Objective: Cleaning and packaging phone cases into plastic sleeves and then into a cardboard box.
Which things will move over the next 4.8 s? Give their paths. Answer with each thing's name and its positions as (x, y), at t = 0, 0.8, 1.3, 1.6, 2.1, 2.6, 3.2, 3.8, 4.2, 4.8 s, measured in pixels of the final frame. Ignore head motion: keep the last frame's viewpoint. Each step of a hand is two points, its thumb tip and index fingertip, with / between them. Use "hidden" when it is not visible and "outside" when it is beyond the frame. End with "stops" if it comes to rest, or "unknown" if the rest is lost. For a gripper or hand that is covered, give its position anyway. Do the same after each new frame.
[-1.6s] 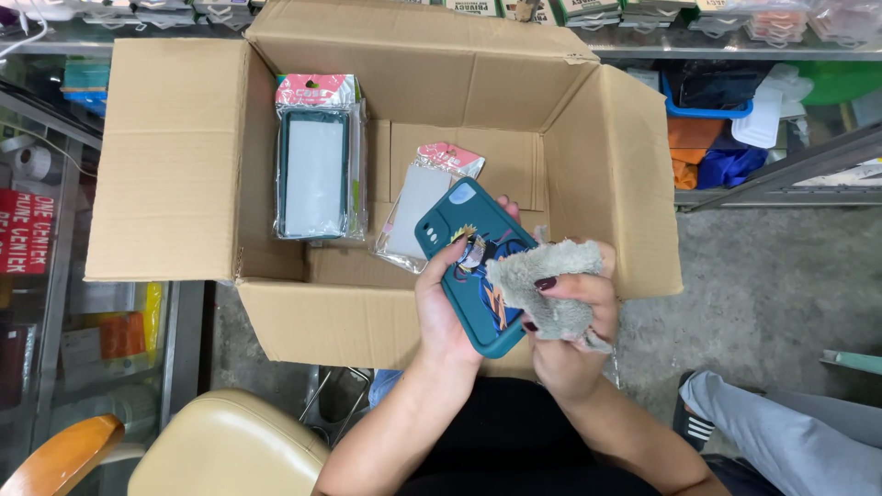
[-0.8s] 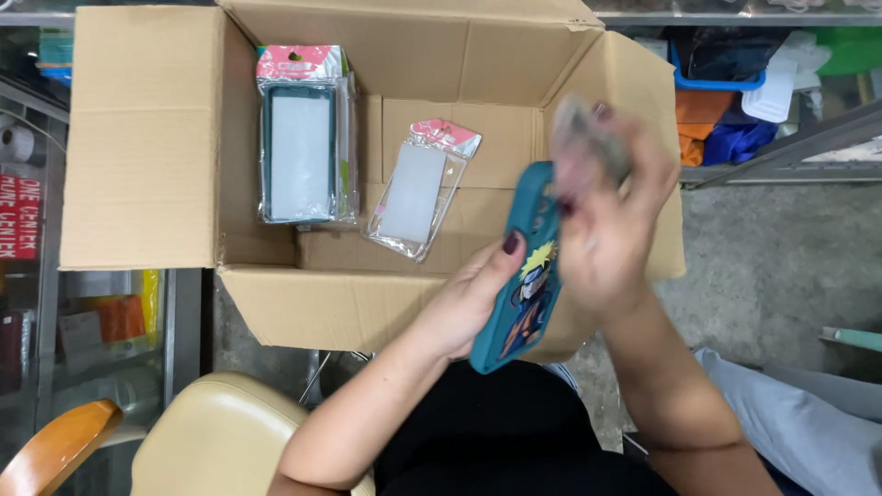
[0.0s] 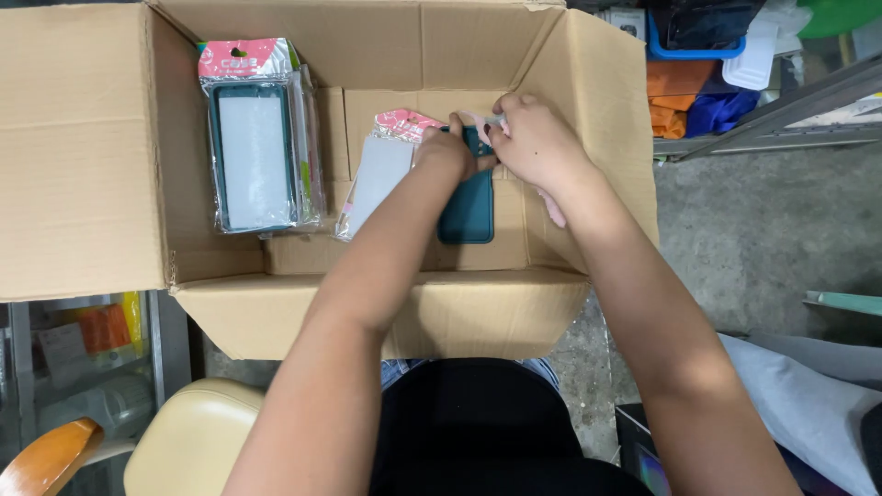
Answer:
teal phone case: (469, 186) (413, 193) (413, 193) (413, 193) (413, 193) (413, 193) (413, 193) (413, 193) (413, 193) (473, 192)
gray and pink cleaning cloth: (517, 154) (550, 102) (555, 100) (410, 136) (450, 224) (470, 241) (390, 236) (525, 217) (474, 195) (474, 195)
white foam insert: (378, 186) (390, 190) (415, 219) (364, 268) (330, 360) (385, 334) (346, 350) (132, 330) (479, 201) (580, 157)
left hand: (496, 165)/(454, 114) (385, 174)/(373, 154) (447, 173)/(462, 122) (389, 176)/(439, 161) (401, 216)/(479, 212) (446, 263)/(441, 220) (387, 238)/(434, 196) (281, 197)/(299, 148) (498, 155)/(504, 127) (447, 185)/(447, 189)
right hand: (494, 127)/(500, 108) (580, 42)/(558, 21) (606, 72)/(603, 40) (431, 189)/(429, 131) (461, 240)/(444, 216) (475, 254)/(456, 246) (438, 255)/(415, 230) (557, 228)/(544, 210) (524, 185)/(529, 154) (593, 169)/(597, 139)

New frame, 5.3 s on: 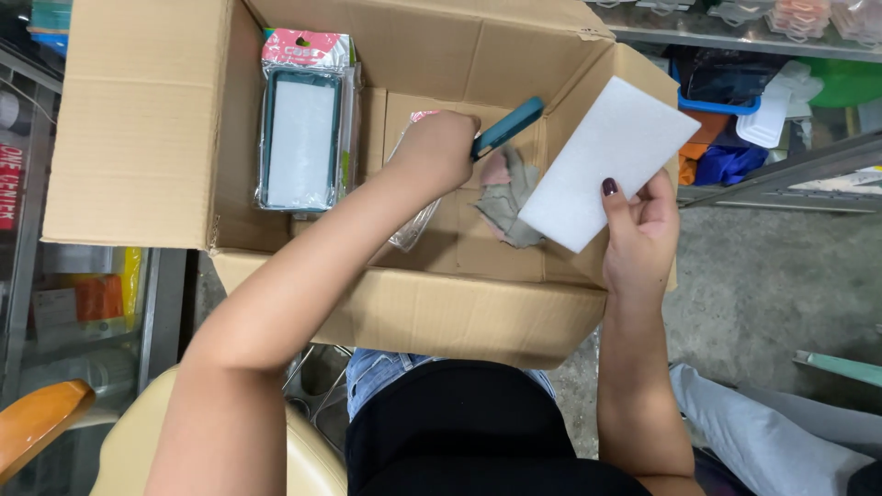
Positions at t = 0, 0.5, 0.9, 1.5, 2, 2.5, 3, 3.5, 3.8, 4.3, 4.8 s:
teal phone case: (502, 131) (465, 193) (479, 206) (416, 164) (479, 198) (489, 207) stops
gray and pink cleaning cloth: (507, 198) (502, 202) (500, 204) (497, 206) (504, 173) (607, 96) (599, 124) (455, 243) (514, 168) (565, 166) (518, 61)
white foam insert: (608, 164) (518, 189) (487, 207) (412, 168) (479, 202) (488, 206) stops
clear plastic sleeve with pink header: (416, 186) (416, 186) (416, 186) (416, 186) (416, 186) (425, 179) (436, 140) (415, 133) (457, 214) (463, 192) (314, 161)
left hand: (462, 157)/(466, 147) (469, 213)/(475, 192) (472, 224)/(477, 198) (412, 166)/(402, 151) (471, 211)/(463, 199) (397, 189)/(386, 159) (425, 151)/(429, 143) (443, 169)/(488, 137) (478, 227)/(507, 191) (452, 211)/(458, 152) (391, 249)/(374, 201)
right hand: (609, 185)/(627, 152) (545, 197)/(579, 158) (525, 205)/(573, 149) (511, 222)/(493, 189) (506, 202)/(527, 169) (596, 112)/(634, 70) (604, 131)/(633, 86) (437, 276)/(450, 202) (487, 180)/(506, 129) (538, 189)/(522, 148) (545, 29)/(530, 28)

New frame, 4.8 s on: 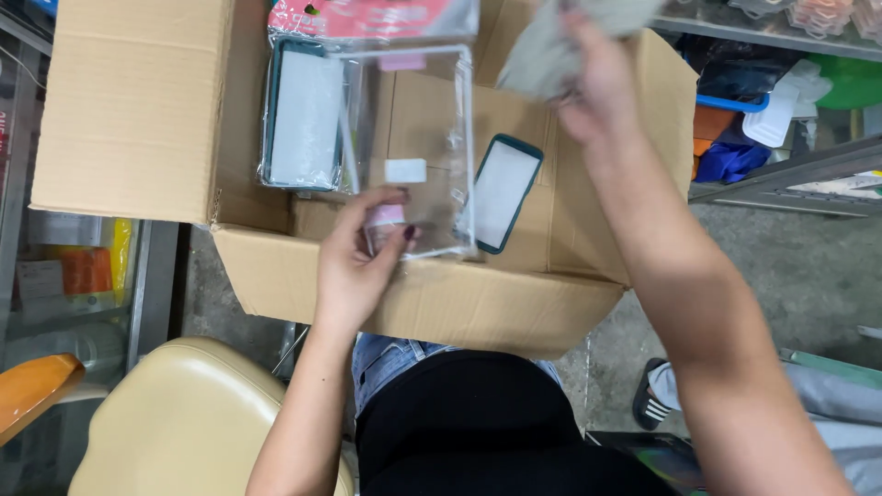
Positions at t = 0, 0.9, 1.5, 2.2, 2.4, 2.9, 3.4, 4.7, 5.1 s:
teal phone case: (503, 193) (496, 191) (480, 191) (586, 215) (553, 283) (558, 300) (568, 289) (565, 280) (572, 277)
gray and pink cleaning cloth: (558, 44) (423, 174) stops
white foam insert: (503, 194) (496, 192) (480, 192) (584, 215) (553, 283) (557, 299) (566, 288) (562, 280) (571, 277)
clear plastic sleeve with pink header: (407, 131) hidden hidden (444, 52) (475, 52) (504, 99) (528, 129) (524, 133) (552, 133)
left hand: (404, 235)/(390, 185) (419, 214)/(402, 191) (428, 220)/(411, 190) (460, 213)/(452, 203) (483, 225)/(475, 202) (485, 217)/(473, 207) (494, 236)/(486, 223) (510, 251)/(512, 237) (519, 276)/(511, 188)
right hand: (572, 15)/(555, 13) (507, 174)/(523, 190) (491, 170)/(508, 171) (604, 161)/(593, 118) (558, 225)/(534, 199) (570, 248)/(553, 234) (581, 245)/(585, 202) (571, 252)/(600, 193) (594, 236)/(610, 196)

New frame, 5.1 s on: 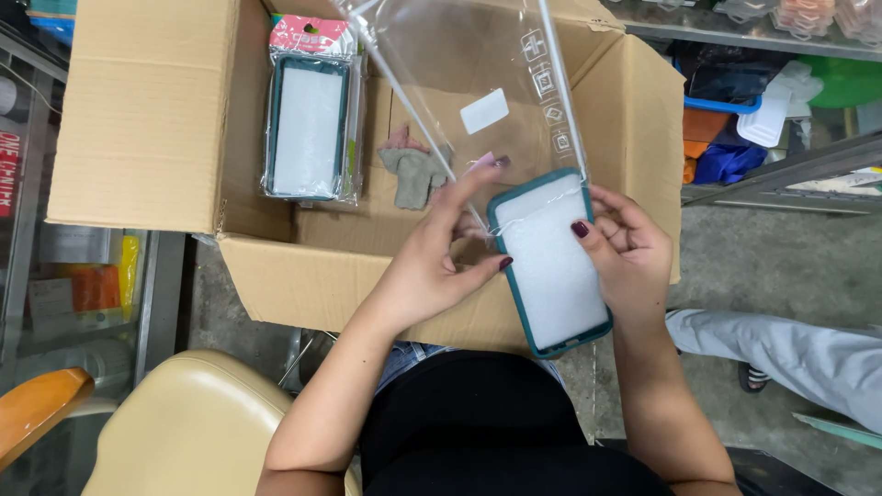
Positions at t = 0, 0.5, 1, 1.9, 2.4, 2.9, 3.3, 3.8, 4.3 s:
teal phone case: (550, 262) (522, 282) (498, 262) (466, 214) (478, 215) (452, 226) (462, 203) (467, 189) (484, 168)
white foam insert: (551, 263) (522, 282) (498, 262) (466, 217) (483, 221) (454, 231) (464, 209) (469, 195) (486, 176)
clear plastic sleeve with pink header: (475, 96) (439, 104) (409, 117) (408, 101) (458, 105) (421, 119) (445, 133) (456, 140) (479, 141)
left hand: (503, 265)/(489, 179) (479, 223)/(478, 148) (463, 220)/(471, 178) (448, 214)/(465, 196) (381, 171)/(454, 147) (378, 159)/(464, 142) (412, 177)/(493, 165) (428, 194)/(499, 182) (474, 242)/(503, 233)
right hand: (577, 226)/(591, 187) (538, 244)/(571, 224) (548, 280)/(575, 216) (531, 303)/(531, 270) (498, 309)/(499, 272) (484, 321)/(471, 296) (489, 298)/(501, 271) (489, 287)/(508, 260) (496, 274)/(525, 237)

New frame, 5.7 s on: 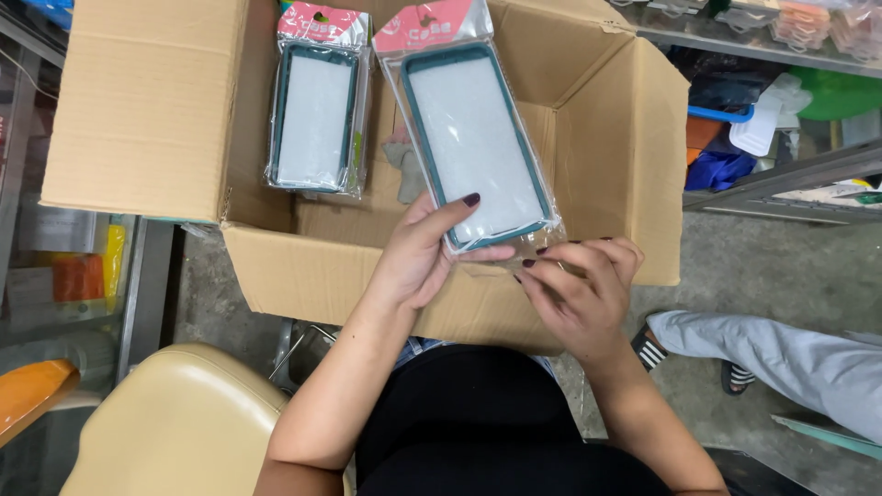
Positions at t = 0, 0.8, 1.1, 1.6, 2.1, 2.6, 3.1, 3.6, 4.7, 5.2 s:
teal phone case: (475, 146) (515, 171) (533, 160) (539, 147) (518, 145) (365, 122) (386, 123) (469, 132) (492, 152) (537, 194)
gray and pink cleaning cloth: (407, 165) (407, 165) (407, 165) (407, 165) (407, 165) (443, 166) (518, 136) (533, 257) (583, 211) (489, 206)
white foam insert: (475, 150) (517, 177) (533, 168) (539, 157) (517, 152) (368, 129) (388, 132) (470, 141) (490, 158) (565, 191)
clear plastic sleeve with pink header: (466, 127) (508, 144) (536, 134) (538, 132) (512, 135) (358, 115) (379, 113) (466, 117) (511, 131) (563, 181)
left hand: (466, 202)/(481, 172) (507, 271)/(498, 190) (496, 250)/(496, 190) (504, 258)/(510, 202) (491, 237)/(494, 205) (375, 208)/(331, 145) (384, 198)/(350, 137) (450, 199)/(428, 147) (456, 232)/(450, 194) (475, 250)/(479, 217)
right hand: (520, 270)/(534, 269) (537, 265)/(534, 252) (528, 255)/(530, 244) (552, 241)/(585, 212) (596, 217)/(570, 230) (437, 195)/(423, 166) (538, 154)/(517, 137) (507, 248)/(505, 205) (600, 180)/(614, 156) (446, 275)/(460, 201)

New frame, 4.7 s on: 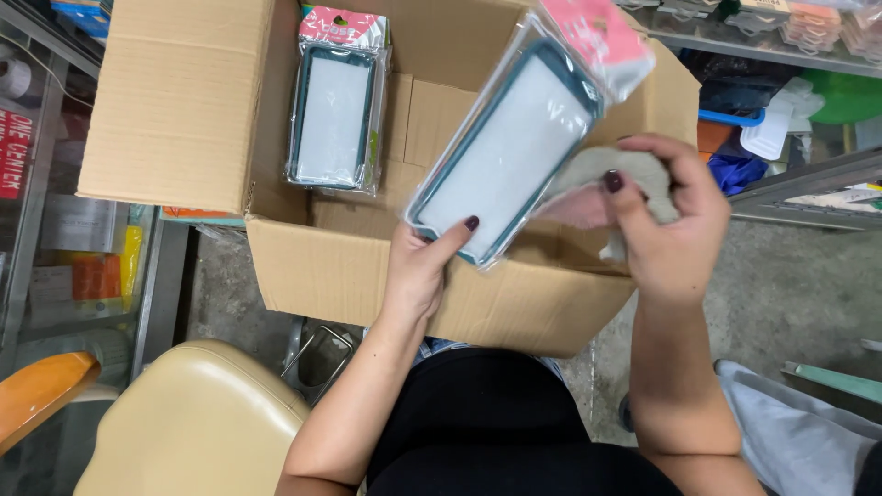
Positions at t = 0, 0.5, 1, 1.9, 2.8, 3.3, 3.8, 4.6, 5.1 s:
teal phone case: (507, 152) (551, 193) (557, 204) (495, 177) (489, 169) (514, 171) (457, 118) (501, 162) (517, 174)
gray and pink cleaning cloth: (606, 193) (511, 195) (518, 214) (559, 177) (597, 151) (672, 116) (481, 244) (611, 109) (450, 239)
white foam insert: (506, 157) (579, 189) (592, 192) (490, 182) (489, 174) (512, 175) (456, 124) (499, 169) (517, 177)
clear plastic sleeve with pink header: (526, 131) (577, 180) (578, 191) (517, 153) (501, 153) (530, 151) (464, 101) (513, 144) (533, 157)
left hand: (472, 229)/(465, 192) (490, 248)/(494, 215) (492, 264)/(496, 236) (445, 195)/(467, 176) (406, 204)/(437, 176) (424, 209)/(446, 182) (426, 205)/(435, 170) (480, 230)/(474, 192) (407, 221)/(457, 200)
right hand: (616, 175)/(629, 152) (465, 267)/(480, 194) (503, 227)/(495, 193) (599, 169)/(572, 117) (613, 132)/(584, 116) (697, 86)/(675, 73) (497, 232)/(478, 205) (618, 73)/(601, 77) (448, 291)/(445, 220)

